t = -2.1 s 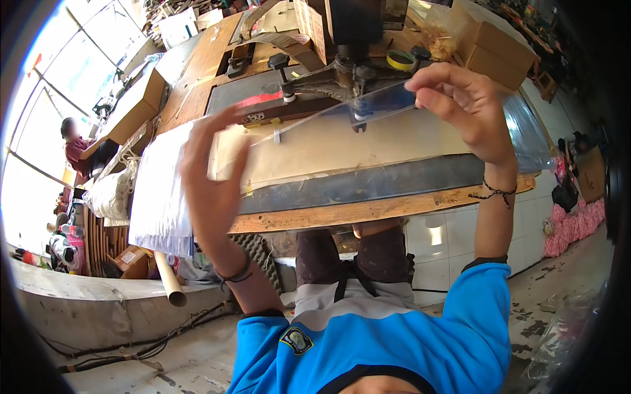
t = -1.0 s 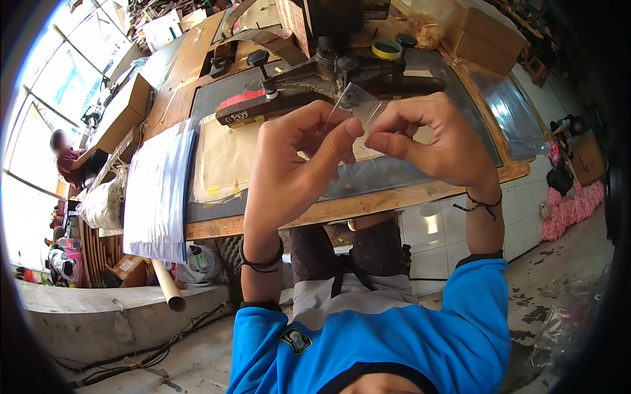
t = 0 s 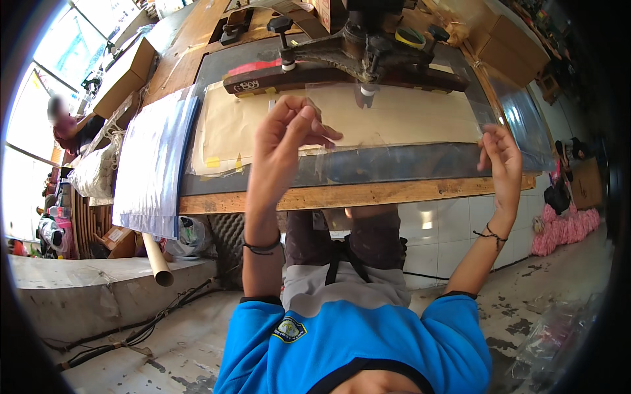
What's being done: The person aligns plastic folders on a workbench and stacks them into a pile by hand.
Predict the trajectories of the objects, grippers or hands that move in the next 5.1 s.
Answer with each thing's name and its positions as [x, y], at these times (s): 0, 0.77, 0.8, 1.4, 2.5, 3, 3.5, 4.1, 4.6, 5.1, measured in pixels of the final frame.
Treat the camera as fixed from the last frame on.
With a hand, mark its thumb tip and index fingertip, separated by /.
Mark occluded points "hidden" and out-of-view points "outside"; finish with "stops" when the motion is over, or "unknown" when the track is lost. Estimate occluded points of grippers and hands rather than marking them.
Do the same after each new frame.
clear plastic folder: [394, 133] [383, 145] [384, 145] [410, 132] [416, 128] stops
left hand: [309, 109]/[319, 115] [338, 111]/[343, 120] [335, 111]/[340, 122] [395, 169]/[392, 133] [406, 153]/[397, 111] [411, 161]/[405, 117] [412, 166]/[405, 119] [413, 163]/[406, 115] [416, 171]/[415, 129] [411, 159]/[411, 125]
right hand: [489, 132]/[485, 128] [385, 124]/[387, 122] [385, 126]/[387, 123] [440, 117]/[441, 102] [442, 135]/[439, 108] [454, 139]/[448, 114] [456, 143]/[451, 123] [455, 139]/[450, 118] [457, 138]/[456, 124] [456, 138]/[454, 122]

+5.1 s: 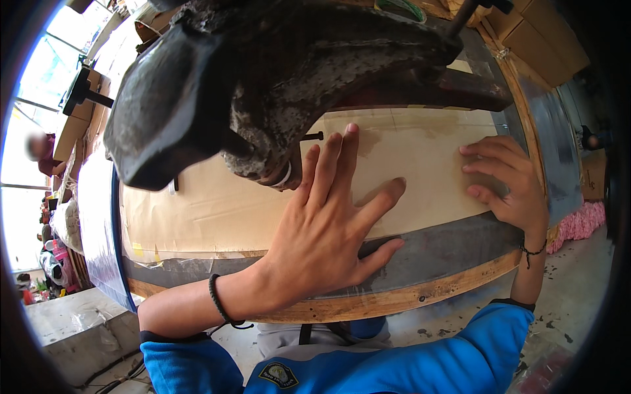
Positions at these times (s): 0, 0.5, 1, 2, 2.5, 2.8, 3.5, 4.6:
clear plastic folder: [414, 177] [416, 177] [422, 179] [427, 177] stops
left hand: [390, 241]/[397, 184] [381, 220]/[390, 171] [400, 243]/[405, 170] [399, 255]/[411, 184] [405, 271]/[420, 192] [404, 274]/[420, 199] [398, 257]/[412, 183] [399, 261]/[413, 184]
right hand: [470, 193]/[472, 168] [472, 190]/[471, 158] [479, 183]/[479, 153] [481, 182]/[480, 163] [484, 181]/[487, 168] [483, 185]/[486, 169] [484, 179]/[483, 161] [484, 178]/[483, 161]

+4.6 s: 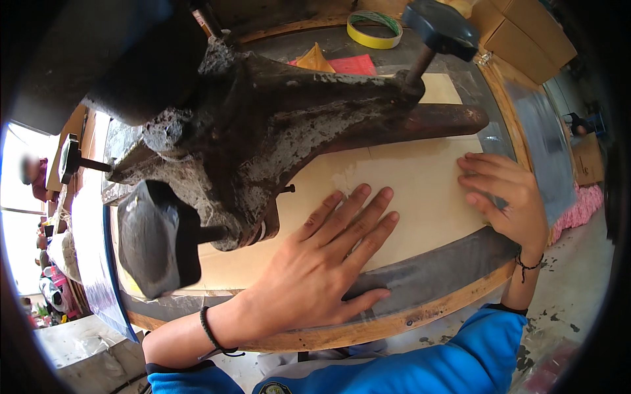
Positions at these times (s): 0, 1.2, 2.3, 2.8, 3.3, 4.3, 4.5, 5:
right hand: [470, 197]/[469, 180] [471, 220]/[463, 173] stops

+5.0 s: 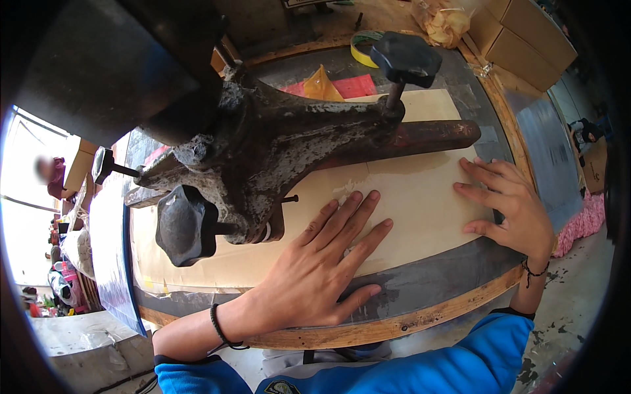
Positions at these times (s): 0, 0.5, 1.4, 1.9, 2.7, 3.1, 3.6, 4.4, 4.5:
clear plastic folder: [409, 211] [409, 212] [402, 258] [402, 256] [405, 254] [415, 262] [383, 244] [386, 255] [385, 257]
right hand: [468, 233]/[461, 188] [469, 233]/[462, 189] [527, 249]/[517, 234] [525, 247]/[514, 232] [524, 237]/[516, 227] [519, 246]/[518, 232] [374, 262]/[381, 215] [397, 284]/[398, 241] [398, 294]/[401, 252]

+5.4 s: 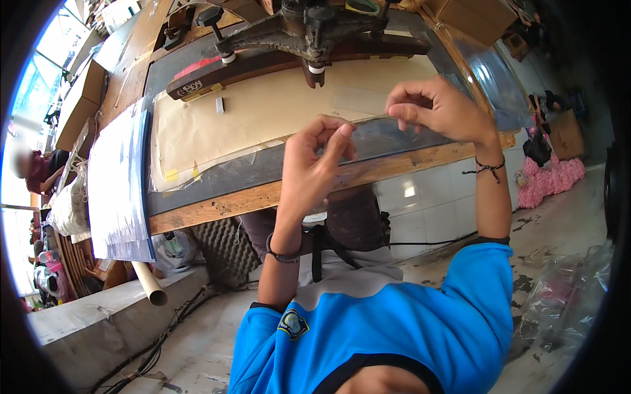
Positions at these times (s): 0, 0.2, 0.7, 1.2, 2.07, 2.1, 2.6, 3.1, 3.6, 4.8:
clear plastic folder: [380, 128] [370, 137] [328, 154] [327, 162] [318, 193] [316, 194] [315, 158] [298, 186] [295, 178] [308, 162]
left hand: [349, 126]/[350, 129] [316, 136]/[322, 146] [269, 144]/[290, 144] [311, 158]/[314, 159] [308, 193]/[309, 197] [303, 192]/[304, 198] [240, 148]/[269, 163] [210, 180]/[260, 187] [205, 170]/[251, 179] [193, 165]/[226, 171]
right hand: [391, 113]/[393, 116] [385, 113]/[386, 114] [362, 144]/[365, 134] [329, 149]/[336, 142] [310, 173]/[316, 163] [306, 170]/[312, 160] [334, 111]/[349, 115] [344, 136]/[357, 138] [340, 143]/[346, 141] [412, 119]/[405, 114]

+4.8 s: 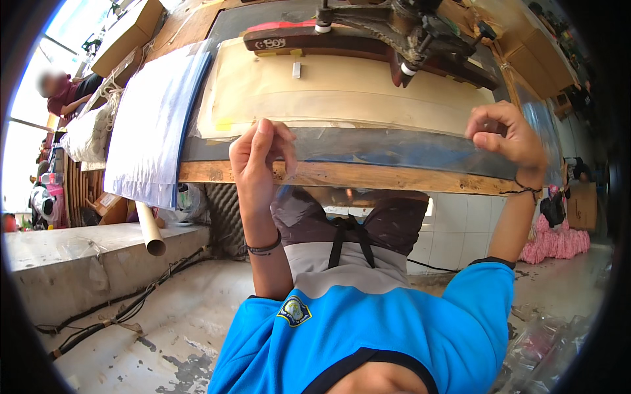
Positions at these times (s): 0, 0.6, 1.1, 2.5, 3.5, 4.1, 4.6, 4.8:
clear plastic folder: [380, 153] [386, 157] [388, 165] [399, 157] [397, 156] [399, 167] [398, 183] [394, 182]
left hand: [257, 120]/[289, 138] [269, 125]/[296, 133] [313, 141]/[314, 165] [299, 119]/[304, 128] [331, 144]/[338, 136] [391, 160]/[386, 148] [386, 179]/[380, 175] [378, 179]/[371, 178]
right hand: [476, 143]/[470, 137] [469, 138]/[471, 114] [472, 150]/[468, 144] [467, 156]/[465, 151] [478, 158]/[472, 151] [408, 140]/[413, 138] [399, 144]/[416, 152] [392, 142]/[405, 165]

